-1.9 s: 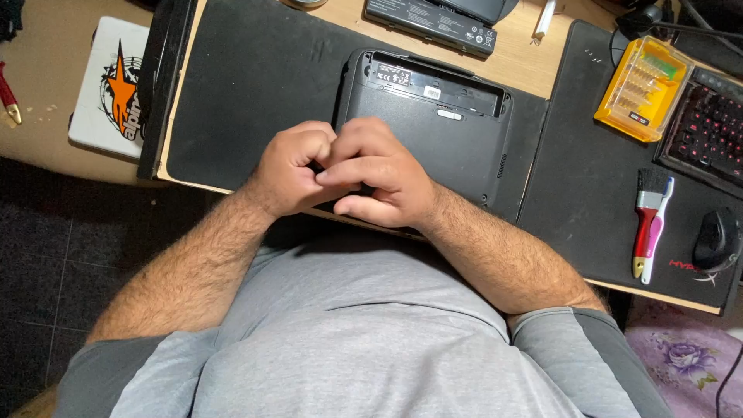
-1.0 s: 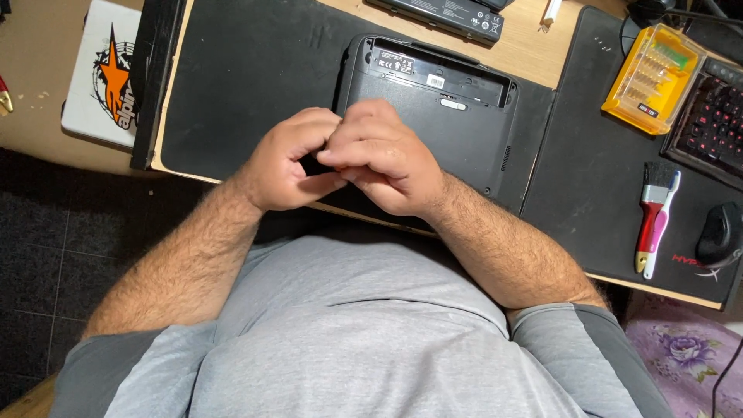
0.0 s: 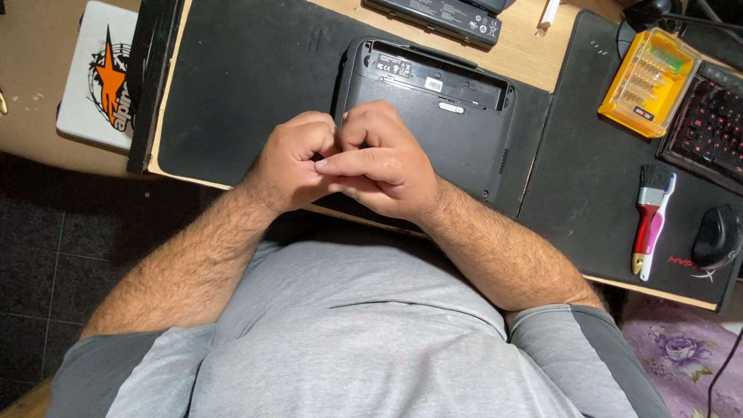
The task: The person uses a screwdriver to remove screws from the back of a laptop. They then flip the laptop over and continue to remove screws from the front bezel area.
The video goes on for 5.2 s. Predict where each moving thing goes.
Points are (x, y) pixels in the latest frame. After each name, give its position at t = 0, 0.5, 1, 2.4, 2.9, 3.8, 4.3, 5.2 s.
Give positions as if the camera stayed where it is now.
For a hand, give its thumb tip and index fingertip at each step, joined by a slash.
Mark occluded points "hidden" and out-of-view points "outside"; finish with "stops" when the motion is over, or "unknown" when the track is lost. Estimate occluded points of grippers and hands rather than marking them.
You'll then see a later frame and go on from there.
orange-handled screwdriver: hidden hidden hidden hidden hidden hidden (341, 171) (355, 162)
left hand: (361, 177)/(328, 169) (359, 172)/(321, 171) (351, 172)/(314, 177) (313, 168)/(324, 134) (329, 177)/(331, 148) (334, 178)/(329, 151) (338, 179)/(333, 132) (285, 184)/(293, 150)
right hand: (329, 184)/(318, 167) (331, 196)/(309, 164) (334, 188)/(307, 176) (344, 176)/(315, 167) (336, 176)/(310, 179) (346, 168)/(321, 157) (346, 168)/(320, 159) (347, 162)/(338, 147)

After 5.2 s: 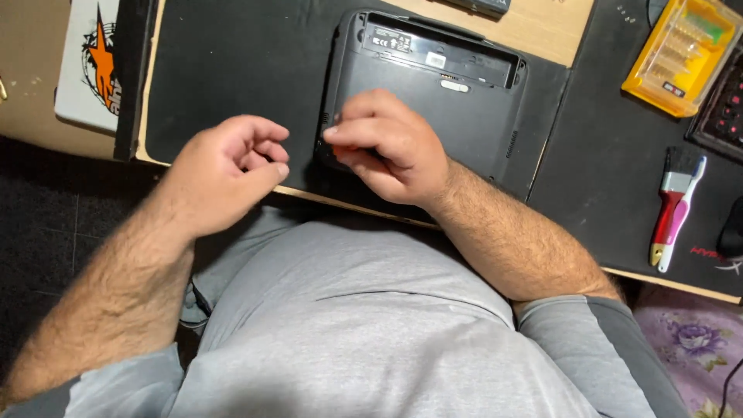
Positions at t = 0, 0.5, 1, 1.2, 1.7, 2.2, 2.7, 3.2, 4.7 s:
orange-handled screwdriver: (344, 151) (394, 100) (413, 113) (415, 116) (413, 128) (405, 133) (401, 142) (372, 126) (353, 129)
left hand: (275, 173)/(284, 136) (317, 184)/(313, 131) (318, 179)/(313, 122) (322, 164)/(322, 119) (334, 135)/(345, 150) (352, 138)/(346, 145) (348, 142)/(339, 147) (349, 142)/(344, 150) (362, 141)/(341, 158)
right hand: (336, 150)/(324, 135) (384, 184)/(362, 84) (391, 170)/(375, 124) (396, 155)/(377, 126) (385, 155)/(377, 147) (368, 131)/(370, 136) (361, 134)/(371, 146) (358, 140)/(330, 92) (347, 135)/(346, 110)

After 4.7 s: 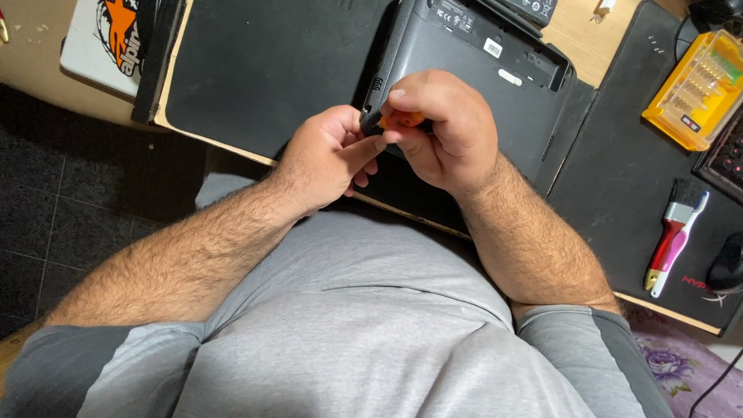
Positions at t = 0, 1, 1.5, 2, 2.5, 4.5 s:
orange-handled screwdriver: (398, 120) (396, 119) (407, 110) (418, 107) (477, 77) (527, 52)
left hand: (393, 134)/(369, 149) (385, 137)/(373, 144) (383, 139)/(370, 145) (383, 138)/(370, 145) (369, 147)/(352, 167) unknown
right hand: (390, 125)/(395, 99) (385, 113)/(387, 96) (423, 112)/(399, 81) (411, 109)/(405, 79) (468, 79)/(500, 45) (499, 35)/(506, 25)

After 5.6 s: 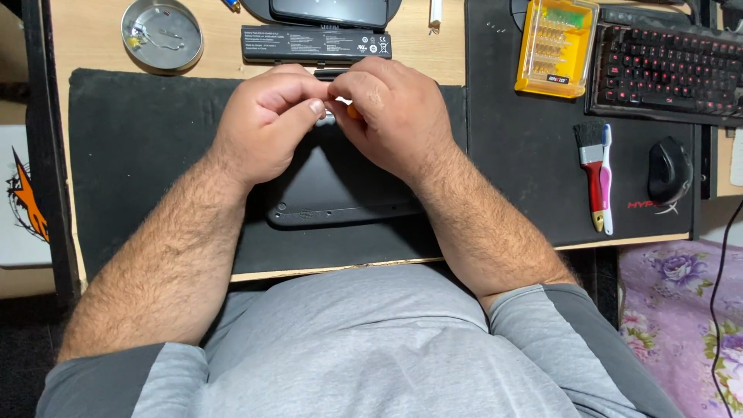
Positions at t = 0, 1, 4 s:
black laptop: (354, 149) (355, 165) (366, 182)
orange-handled screwdriver: (353, 111) (496, 21) (491, 249)
left hand: (319, 106)/(340, 98) (344, 146)/(339, 111) (318, 140)/(295, 146)
right hand: (334, 93)/(339, 91) (504, 20)/(508, 32) (486, 261)/(494, 241)

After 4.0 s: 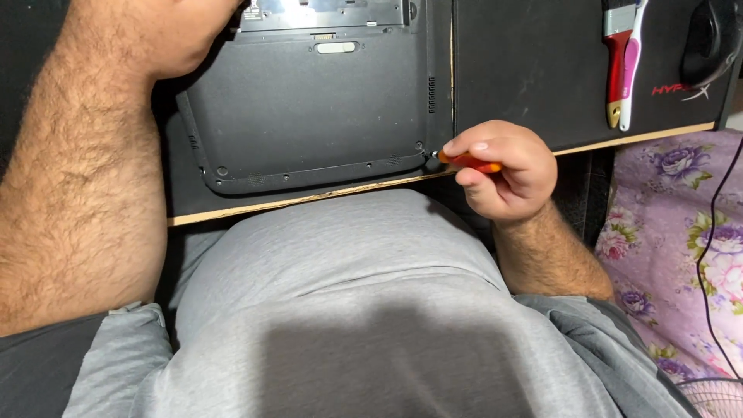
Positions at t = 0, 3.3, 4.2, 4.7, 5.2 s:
orange-handled screwdriver: (467, 161) (450, 162) (472, 159) hidden hidden
left hand: (242, 29)/(214, 41) outside (453, 173)/(447, 166) (451, 166)/(440, 167) (451, 168)/(440, 164)
right hand: (460, 178)/(471, 151) (448, 189)/(454, 165) (456, 189)/(453, 169) (461, 181)/(450, 170) (457, 189)/(454, 175)

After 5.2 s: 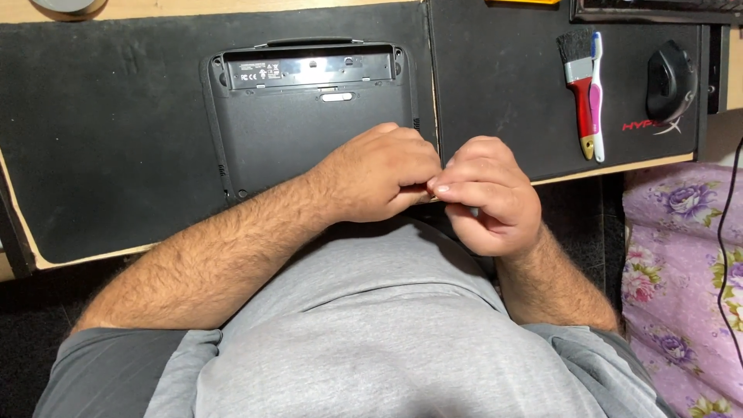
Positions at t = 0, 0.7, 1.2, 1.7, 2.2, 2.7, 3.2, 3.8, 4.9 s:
left hand: (434, 193)/(424, 189) (432, 194)/(429, 180) (434, 200)/(427, 185) (435, 196)/(422, 185) (400, 186)/(423, 159) (395, 186)/(410, 167) (393, 182)/(410, 168) (397, 188)/(408, 171) (418, 170)/(406, 171)
right hand: (437, 207)/(431, 194) (430, 212)/(426, 203) (427, 207)/(426, 199) (428, 203)/(423, 191) (435, 195)/(432, 180) (437, 191)/(437, 176) (440, 189)/(435, 174) (441, 190)/(435, 177) (416, 167)/(410, 163)

